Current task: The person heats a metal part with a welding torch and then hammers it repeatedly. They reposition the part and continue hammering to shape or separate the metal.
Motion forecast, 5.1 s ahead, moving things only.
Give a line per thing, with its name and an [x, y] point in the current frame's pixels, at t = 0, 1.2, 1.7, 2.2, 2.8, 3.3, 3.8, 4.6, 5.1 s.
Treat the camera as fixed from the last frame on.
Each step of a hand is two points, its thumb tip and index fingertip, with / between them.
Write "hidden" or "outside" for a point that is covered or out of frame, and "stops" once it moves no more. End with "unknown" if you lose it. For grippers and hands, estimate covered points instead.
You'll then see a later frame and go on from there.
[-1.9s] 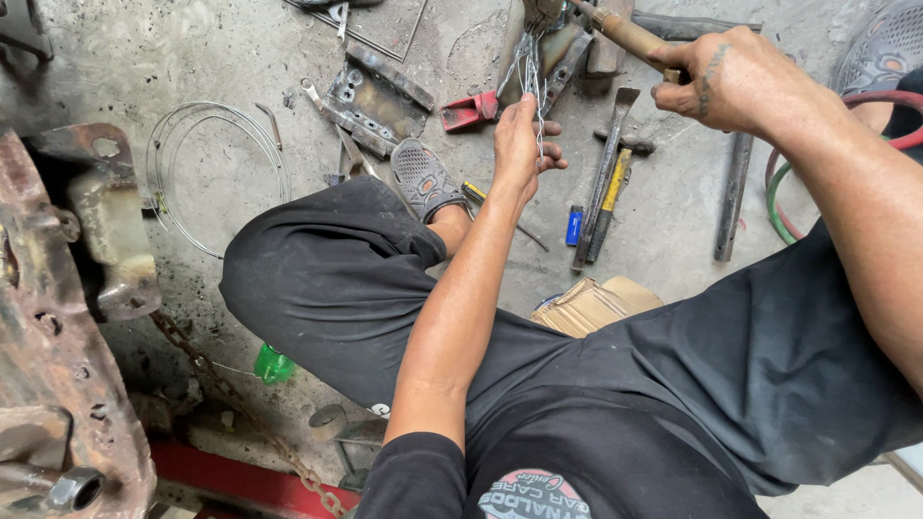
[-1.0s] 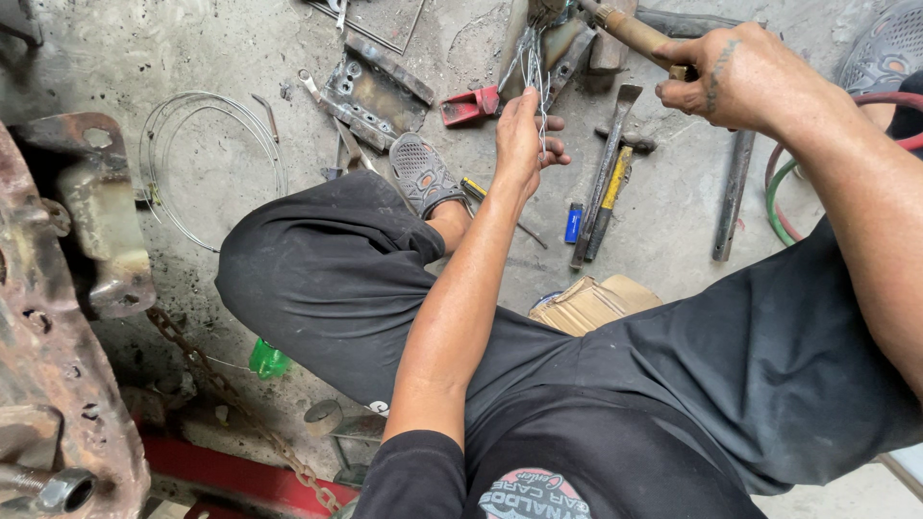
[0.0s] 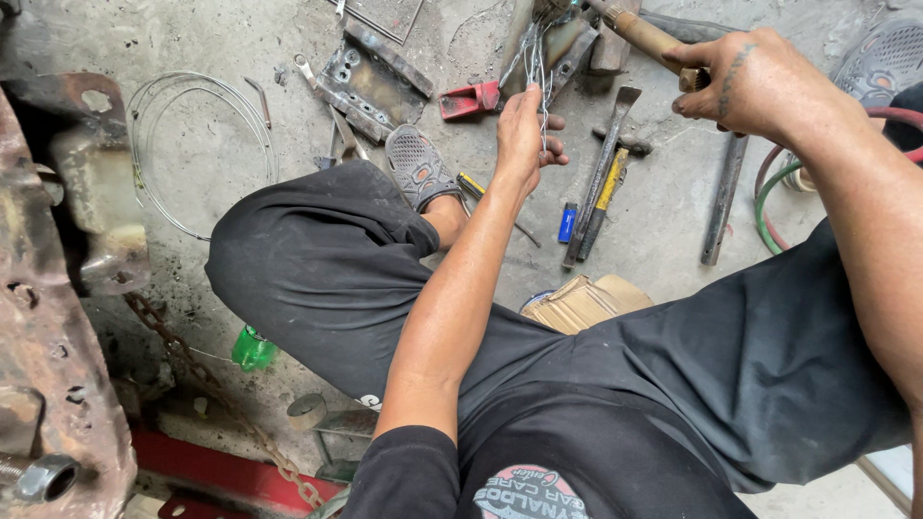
right hand: [684, 107]/[681, 70] [695, 104]/[671, 53] [692, 106]/[676, 55] [699, 109]/[682, 56] [698, 108]/[680, 54] [699, 109]/[681, 56] [699, 107]/[679, 54] [689, 104]/[668, 53] [676, 103]/[668, 50]

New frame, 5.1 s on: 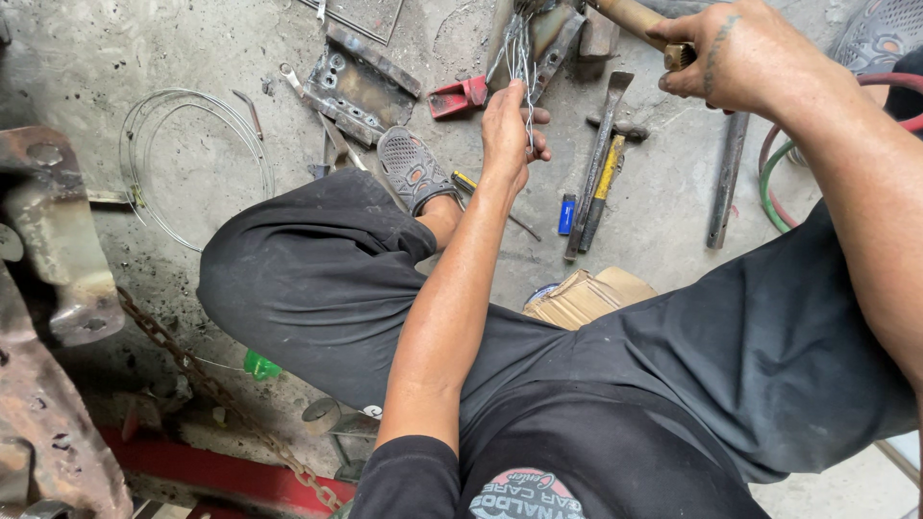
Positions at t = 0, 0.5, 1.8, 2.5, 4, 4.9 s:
right hand: [667, 86]/[655, 30] [650, 79]/[655, 30] [671, 76]/[672, 29] [670, 78]/[673, 30] [676, 78]/[678, 30] [692, 89]/[677, 26]

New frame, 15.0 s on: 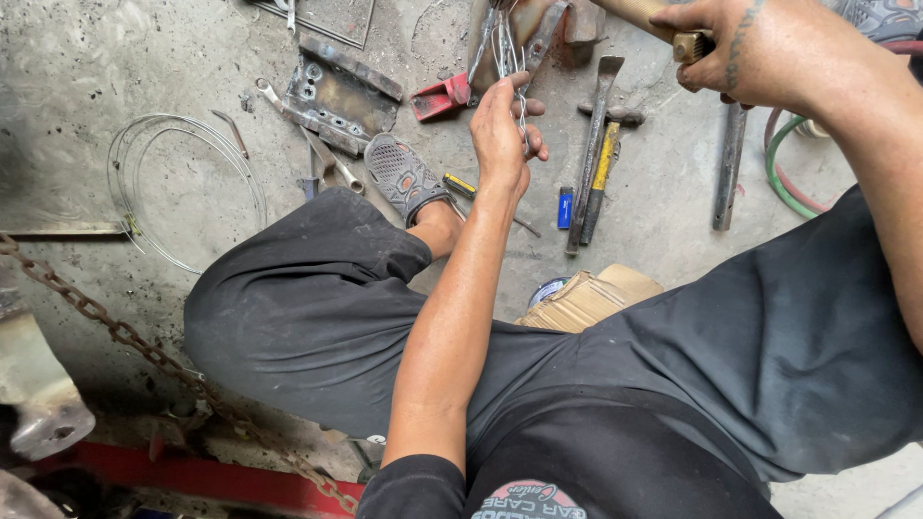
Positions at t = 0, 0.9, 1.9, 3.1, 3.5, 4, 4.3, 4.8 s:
right hand: [689, 81]/[661, 20] [686, 83]/[661, 21] [687, 82]/[661, 28] [686, 83]/[666, 40] [687, 82]/[663, 35] [686, 78]/[678, 50] [688, 78]/[680, 55] [684, 78]/[676, 46]

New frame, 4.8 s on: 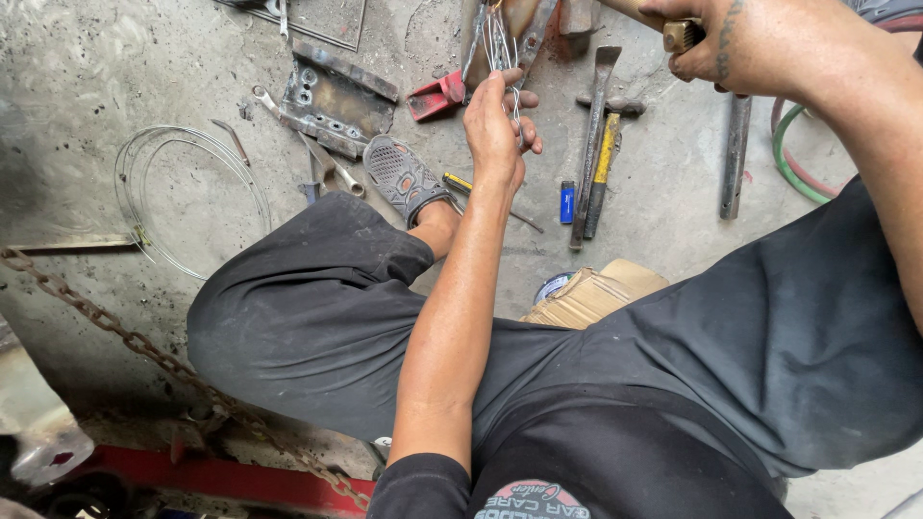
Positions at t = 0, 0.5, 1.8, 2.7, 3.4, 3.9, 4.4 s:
right hand: [682, 66]/[673, 33] [682, 67]/[670, 35] [679, 68]/[654, 26] [678, 64]/[663, 33] [679, 68]/[655, 29] [677, 65]/[671, 37] [677, 67]/[677, 39]

